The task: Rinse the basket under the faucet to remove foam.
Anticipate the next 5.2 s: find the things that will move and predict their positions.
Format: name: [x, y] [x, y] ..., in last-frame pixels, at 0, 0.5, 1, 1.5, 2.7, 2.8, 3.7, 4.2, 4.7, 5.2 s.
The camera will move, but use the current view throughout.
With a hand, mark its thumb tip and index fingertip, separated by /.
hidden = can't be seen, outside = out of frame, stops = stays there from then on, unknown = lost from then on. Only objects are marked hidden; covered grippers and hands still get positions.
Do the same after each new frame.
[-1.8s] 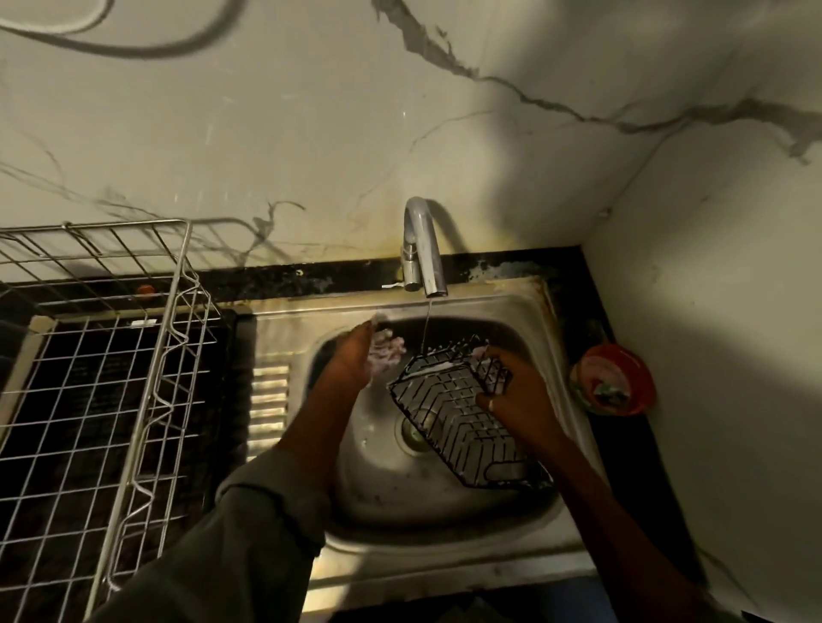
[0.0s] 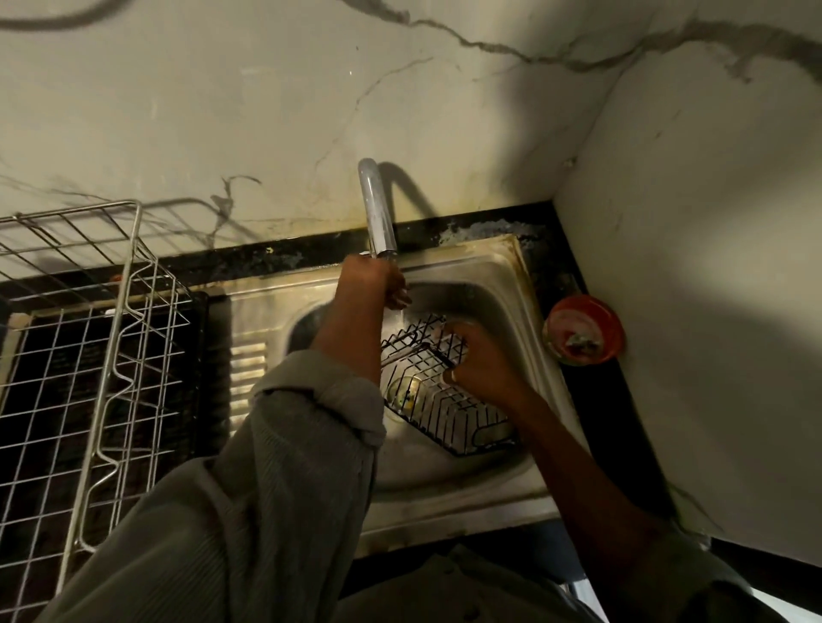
black wire basket: [443, 389] [429, 391] [428, 385] [422, 386] [365, 387] [369, 386] [390, 386] [412, 341] [382, 344] [399, 341]
right hand: [442, 377]/[439, 333] [440, 386]/[436, 332] [448, 380]/[438, 335] [444, 377]/[429, 335] [368, 295]/[361, 292] [370, 300]/[364, 299] [391, 327]/[393, 319] [414, 331]/[414, 318] [413, 302]/[433, 316] [398, 316]/[421, 310]

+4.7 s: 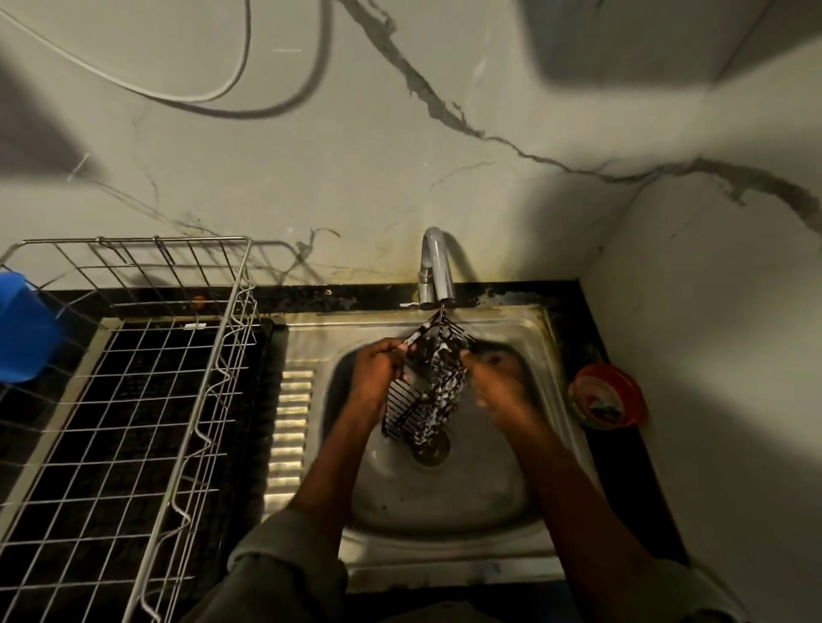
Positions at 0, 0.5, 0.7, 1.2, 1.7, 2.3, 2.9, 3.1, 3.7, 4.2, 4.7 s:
black wire basket: [425, 382] [442, 381] [456, 377] [478, 372] [460, 383] [411, 394] [472, 396] [480, 395] [484, 380] [485, 374] [464, 374]
left hand: [402, 355]/[414, 352] [393, 359]/[406, 353] [417, 329]/[432, 332] [431, 319]/[454, 326] [411, 340]/[427, 343] [357, 354]/[371, 377] [427, 346]/[439, 350] [423, 345]/[435, 338] [473, 291]/[474, 307] [473, 332]/[462, 336] [439, 341]/[413, 326]
right hand: [458, 348]/[472, 363] [446, 356]/[464, 355] [461, 348]/[482, 357] [487, 343]/[503, 356] [479, 356]/[492, 357] [423, 365]/[440, 350] [489, 359]/[515, 339] [503, 358]/[507, 356] [503, 352]/[503, 359] [493, 355]/[500, 357] [488, 352]/[505, 362]

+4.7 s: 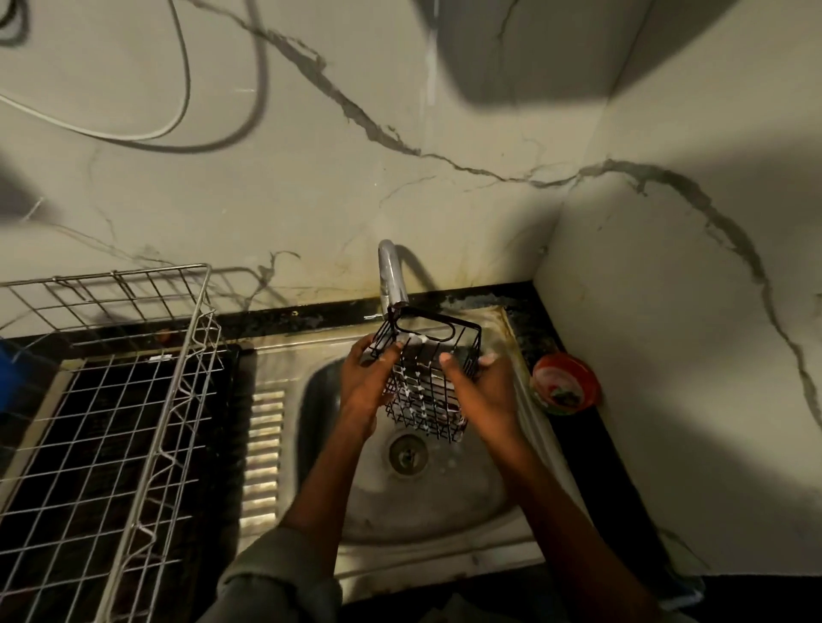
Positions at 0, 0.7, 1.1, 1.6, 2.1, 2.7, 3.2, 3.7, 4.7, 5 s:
black wire basket: [425, 372] [430, 375] [415, 379] [395, 382] [411, 385] [394, 387] [423, 403] [397, 397] [386, 411] [397, 412]
left hand: [399, 344]/[374, 333] [399, 315]/[406, 326] [373, 325]/[407, 331] [371, 344]/[377, 337] [380, 345]/[388, 343] [383, 352]/[373, 338] [383, 353]/[383, 344] [358, 355]/[364, 359] [346, 387]/[354, 391] [353, 381]/[358, 388]
right hand: [441, 347]/[462, 357] [459, 353]/[451, 354] [422, 338]/[424, 332] [416, 350]/[408, 341] [429, 347]/[419, 338] [426, 341]/[420, 334] [453, 349]/[444, 351] [411, 328]/[404, 332] [383, 337]/[362, 332] [387, 331]/[381, 328]

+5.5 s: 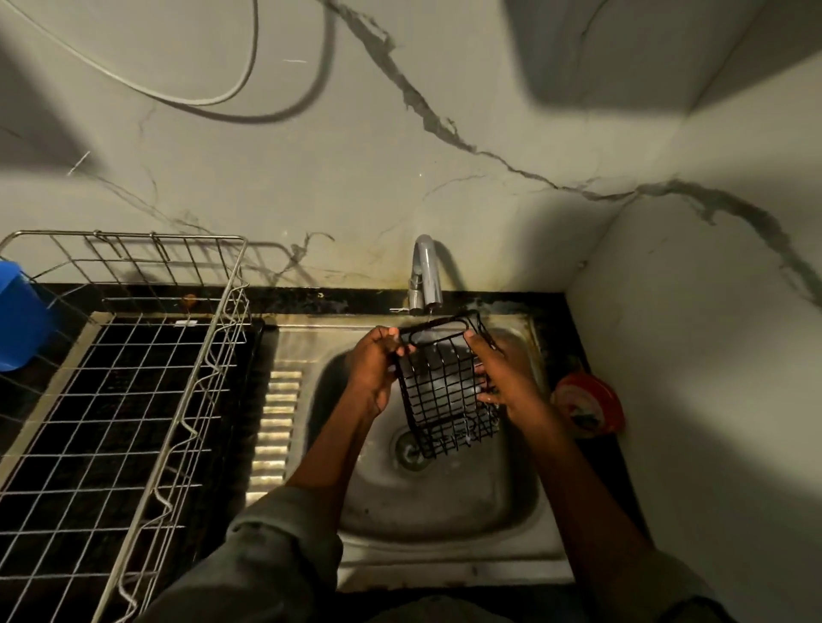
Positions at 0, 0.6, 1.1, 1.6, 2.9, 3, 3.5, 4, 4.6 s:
black wire basket: [448, 384] [418, 382] [468, 387] [470, 383] [430, 391] [434, 390] [434, 396] [449, 384] [442, 400]
left hand: [393, 337]/[401, 342] [370, 335]/[374, 342] [441, 314]/[456, 334] [447, 308]/[455, 320] [408, 354]/[424, 365] [408, 353]/[424, 360] [393, 350]/[409, 352] [404, 337]/[419, 335] [398, 353]/[408, 360]
right hand: [469, 333]/[476, 335] [430, 345]/[441, 336] [495, 355]/[496, 371] [508, 349]/[509, 364] [458, 357]/[459, 333] [463, 355]/[471, 338] [460, 340]/[462, 328] [447, 387]/[464, 348] [447, 406]/[456, 365]

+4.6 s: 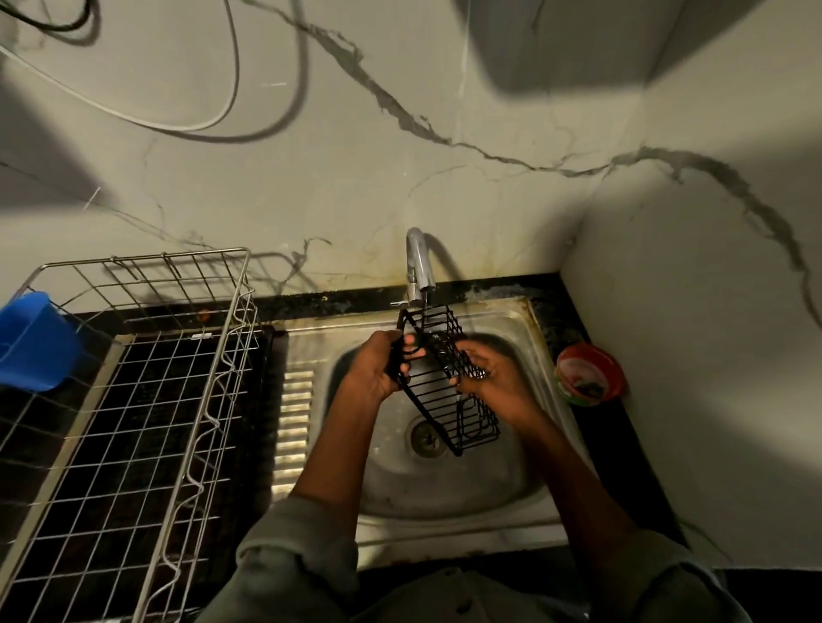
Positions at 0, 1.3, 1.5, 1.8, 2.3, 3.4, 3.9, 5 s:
black wire basket: [446, 379] [421, 387] [426, 386] [439, 389] [426, 390] [405, 384] [442, 364] [484, 347]
left hand: [400, 340]/[409, 344] [377, 329]/[391, 333] [387, 326]/[400, 332] [403, 325]/[408, 325] [384, 330]/[399, 333] [366, 340]/[384, 348] [379, 354]/[387, 365] [420, 349]/[433, 351]
right hand: [451, 384]/[455, 344] [437, 389]/[435, 349] [448, 396]/[445, 356] [452, 378]/[449, 343] [447, 390]/[443, 352] [420, 375]/[419, 367] [475, 354]/[469, 347] [528, 344]/[515, 348]

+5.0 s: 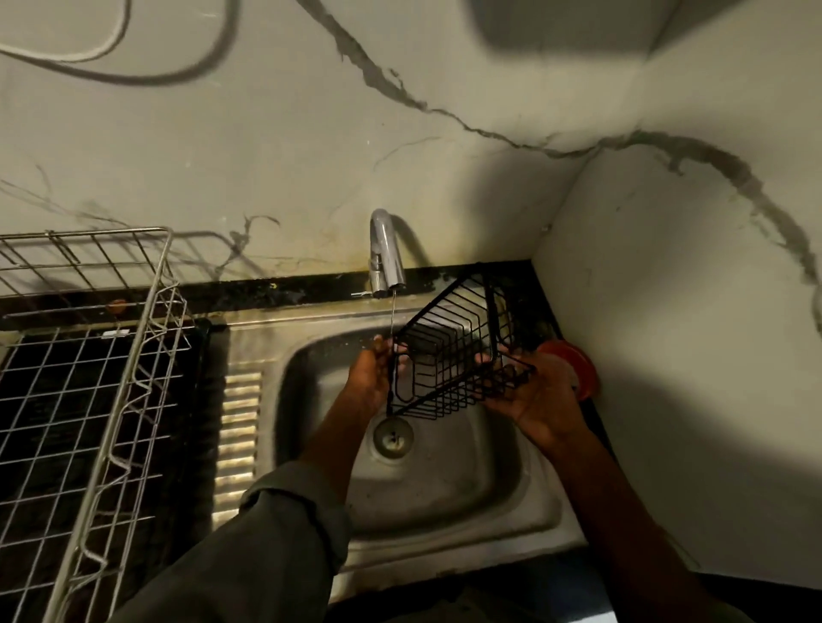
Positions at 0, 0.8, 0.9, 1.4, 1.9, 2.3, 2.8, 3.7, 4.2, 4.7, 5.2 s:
black wire basket: [457, 348] [474, 346] [472, 343] [464, 351] [459, 350] [461, 334] [440, 344] [467, 316] [467, 311] [436, 319] [451, 315]
left hand: [385, 345]/[399, 348] [402, 356]/[417, 346] [396, 345]/[410, 338] [390, 346]/[400, 352] [382, 325]/[407, 330] [385, 315]/[407, 315] [361, 335]/[376, 341] [395, 307]/[408, 313] [396, 326]/[409, 329] [361, 321]/[363, 312] [379, 304]/[379, 291]
right hand: [513, 354]/[494, 351] [527, 363]/[511, 349] [526, 365]/[509, 348] [543, 367]/[509, 359] [527, 366]/[511, 354] [524, 347]/[510, 329] [524, 353]/[502, 345] [533, 347]/[533, 322] [547, 322]/[531, 317] [528, 344]/[504, 335] [534, 346]/[514, 333]

